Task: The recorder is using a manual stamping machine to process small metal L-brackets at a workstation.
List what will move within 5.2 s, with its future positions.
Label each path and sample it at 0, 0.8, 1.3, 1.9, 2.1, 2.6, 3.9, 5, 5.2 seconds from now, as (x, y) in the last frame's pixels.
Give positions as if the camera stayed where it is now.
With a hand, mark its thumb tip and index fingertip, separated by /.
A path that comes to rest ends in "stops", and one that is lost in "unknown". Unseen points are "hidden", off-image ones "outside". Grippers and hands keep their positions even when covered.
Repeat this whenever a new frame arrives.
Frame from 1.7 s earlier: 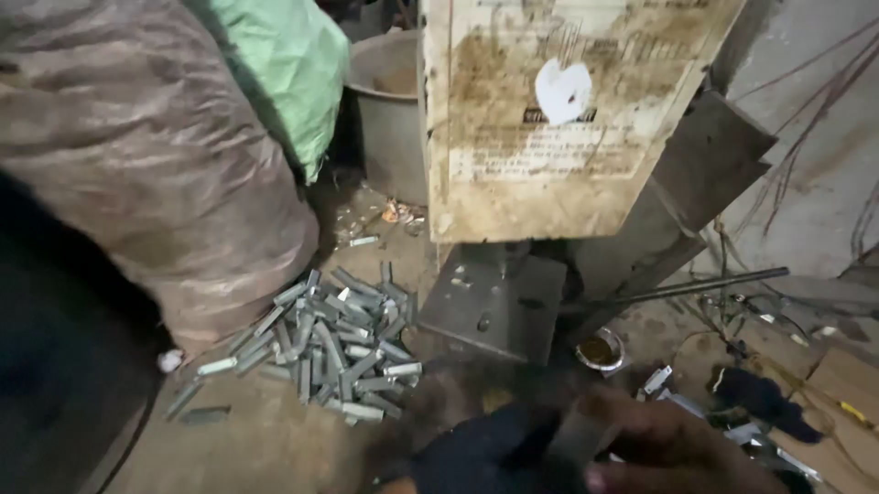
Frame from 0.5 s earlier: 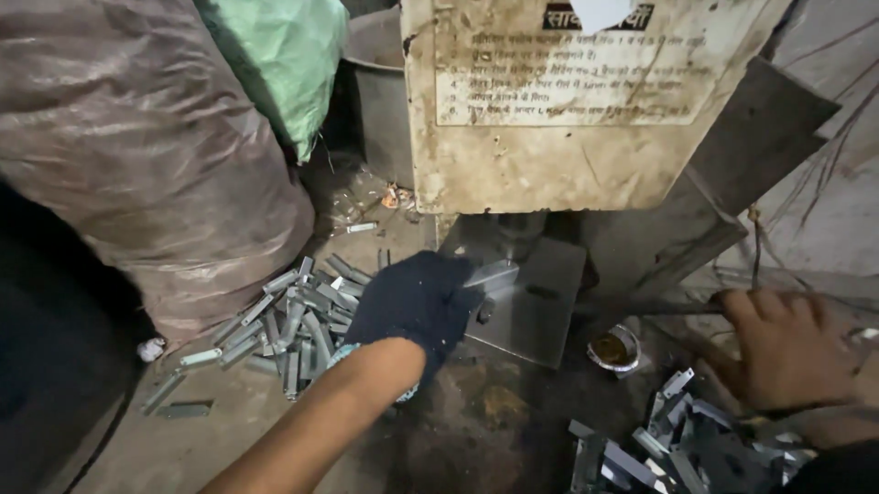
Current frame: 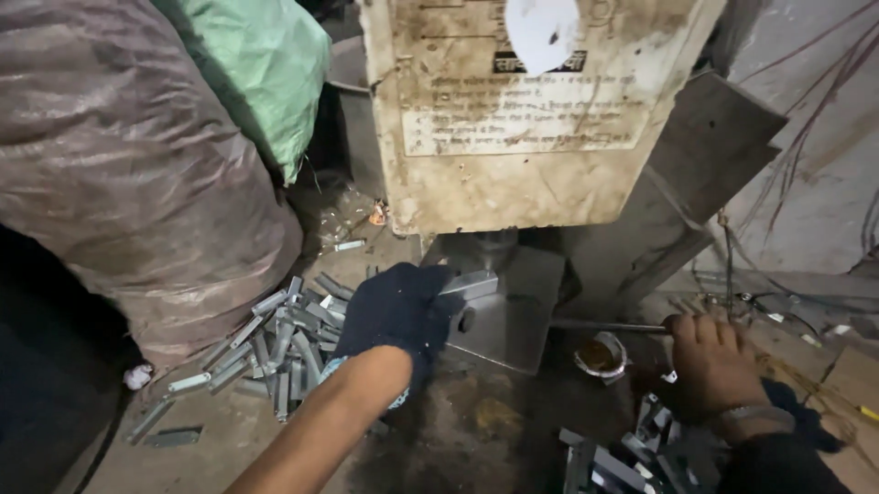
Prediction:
small metal bracket: (468, 285) (467, 274) (477, 269) (464, 271) (468, 273) (466, 274) (481, 283) (467, 269) (464, 277)
long metal machine lever: (655, 328) (632, 347) (633, 337) (618, 344) (661, 314) (697, 288) (670, 322) (644, 334) (688, 288)
left hand: (457, 300)/(448, 275) (454, 285)/(442, 256) (464, 283)/(450, 261) (446, 283)/(434, 255) (456, 287)/(443, 260) (456, 290)/(441, 260) (470, 295)/(455, 287) (456, 273)/(437, 242) (469, 292)/(441, 267)
right hand: (649, 379)/(673, 319) (618, 391)/(649, 341) (635, 406)/(662, 369) (692, 353)/(718, 321) (697, 321)/(726, 288) (669, 325)/(692, 272) (656, 364)/(676, 311) (642, 365)/(654, 328) (670, 318)/(694, 283)

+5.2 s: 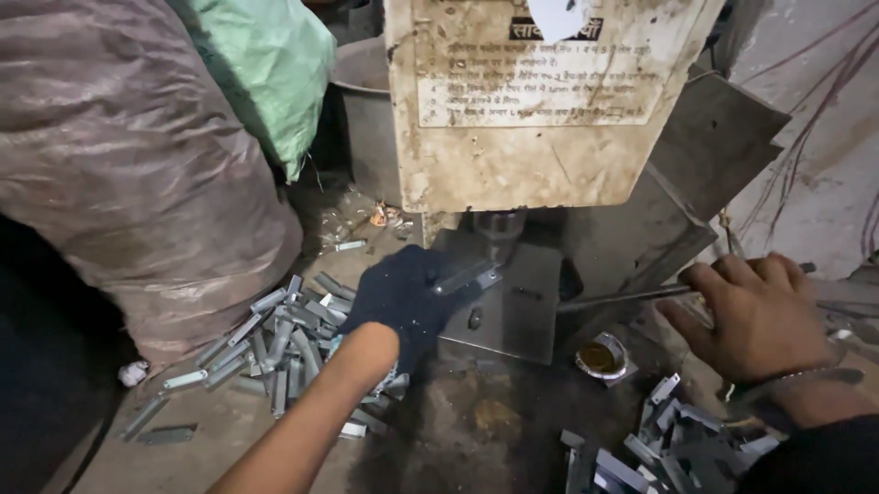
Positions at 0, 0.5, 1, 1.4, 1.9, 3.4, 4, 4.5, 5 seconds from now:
small metal bracket: (468, 280) (467, 272) (465, 275) (473, 285) (468, 283) (399, 278) (462, 278) (475, 300) (489, 286)
long metal machine lever: (684, 288) (686, 291) (683, 291) (666, 323) (626, 349) (686, 286) (684, 289) (686, 289) (668, 312)
left hand: (474, 293)/(446, 271) (448, 270)/(434, 249) (467, 295)/(450, 273) (485, 296)/(453, 289) (468, 285)/(441, 276) (370, 246)/(388, 238) (475, 291)/(450, 281) (475, 320)/(444, 320) (461, 293)/(445, 283)
right hand: (669, 320)/(691, 287) (664, 316)/(691, 274) (662, 316)/(686, 275) (647, 354)/(668, 320) (618, 402)/(631, 369) (660, 321)/(683, 281) (660, 322)/(682, 281) (661, 325)/(684, 282) (645, 350)/(673, 309)

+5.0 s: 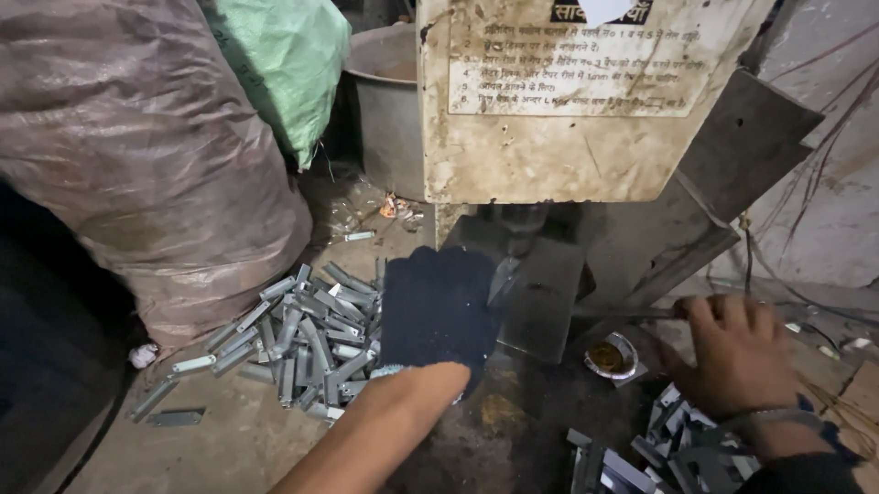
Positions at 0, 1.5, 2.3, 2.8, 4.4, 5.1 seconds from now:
small metal bracket: (503, 279) (480, 268) (484, 274) (489, 278) (491, 270) (474, 292)
long metal machine lever: (683, 313) (686, 312) (706, 292) (705, 291) (712, 291) (708, 282)
left hand: (474, 285)/(457, 274) (464, 272)/(462, 245) (482, 295)/(469, 272) (470, 292)/(468, 261) (482, 292)/(461, 258) (464, 307)/(446, 271)
right hand: (657, 350)/(687, 310) (667, 344)/(688, 314) (659, 335)/(699, 273) (687, 335)/(730, 269) (731, 314)/(760, 278) unknown

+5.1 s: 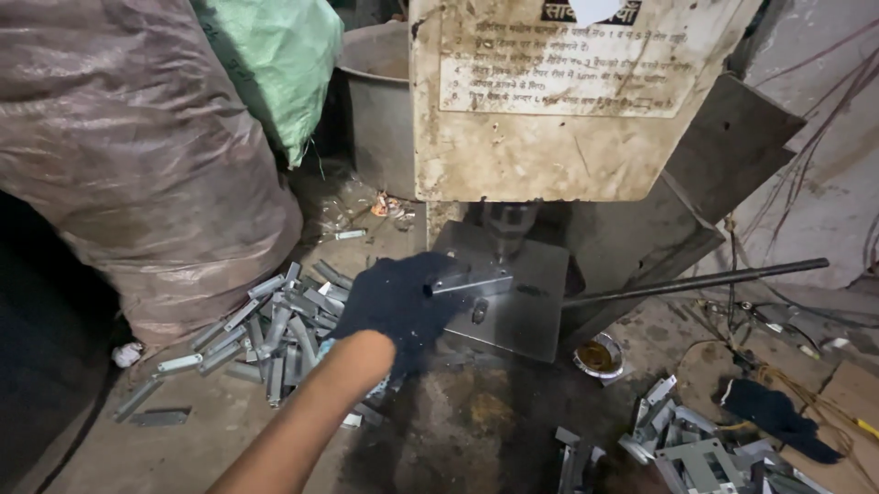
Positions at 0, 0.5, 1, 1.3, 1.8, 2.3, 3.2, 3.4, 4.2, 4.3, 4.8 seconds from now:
small metal bracket: hidden hidden (575, 416) (546, 369) (497, 268) (486, 264) (489, 265) (487, 263) stops
long metal machine lever: (698, 281) (698, 281) (698, 281) (698, 281) (706, 274) (660, 315) (632, 344) (628, 344) (701, 288) stops
left hand: (462, 300)/(444, 265) (354, 382)/(353, 381) (450, 428)/(463, 407) (527, 372)/(533, 342) (480, 281)/(469, 276) (480, 273)/(465, 243) (480, 271)/(468, 243) (470, 273)/(464, 241) (470, 270)/(471, 247) (468, 268)/(469, 245) (465, 270)/(463, 243)

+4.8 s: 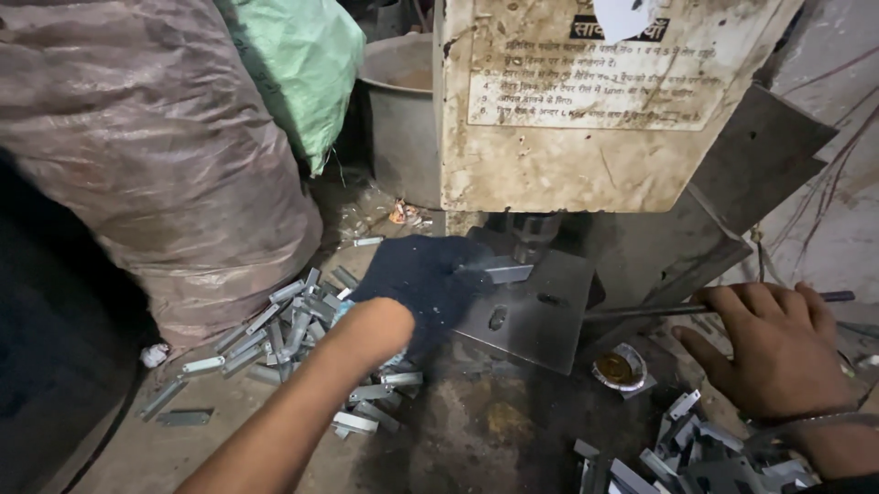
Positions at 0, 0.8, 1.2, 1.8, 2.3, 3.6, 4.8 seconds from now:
long metal machine lever: (718, 306) (650, 353) (646, 353) (639, 358) (633, 361) (631, 359) (626, 363)
right hand: (690, 341)/(713, 296) (633, 392)/(650, 348) (620, 394)/(646, 349) (608, 397)/(628, 353) (605, 400)/(626, 356) (605, 400)/(625, 360) (601, 403)/(620, 366)

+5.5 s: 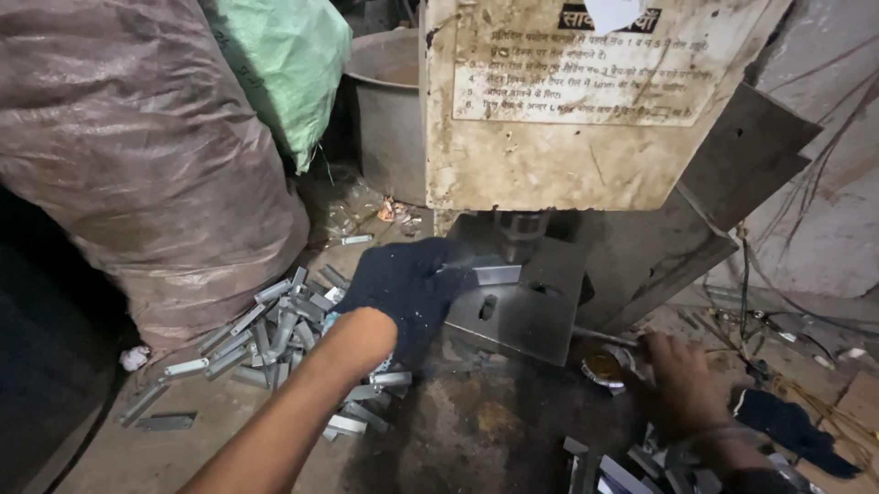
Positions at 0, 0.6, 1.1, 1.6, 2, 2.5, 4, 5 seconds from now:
small metal bracket: (489, 273) (480, 288) (485, 312) (488, 290) (483, 278) (481, 267) (424, 280) (361, 248)
long metal machine lever: (646, 346) (708, 296) (705, 297) (681, 312) (664, 330) (645, 347) (697, 309) (694, 310)
left hand: (469, 277)/(458, 256) (467, 292)/(457, 270) (486, 314)/(474, 301) (477, 296)/(463, 289) (476, 278)/(455, 261) (468, 265)/(451, 240) (374, 241)/(384, 229) (370, 269)/(363, 235)
right hand: (627, 378)/(642, 342) (689, 312)/(705, 286) (686, 317)/(701, 290) (669, 341)/(693, 304) (640, 366)/(669, 328) (629, 382)/(650, 341) (670, 335)/(690, 302) (666, 335)/(687, 301)

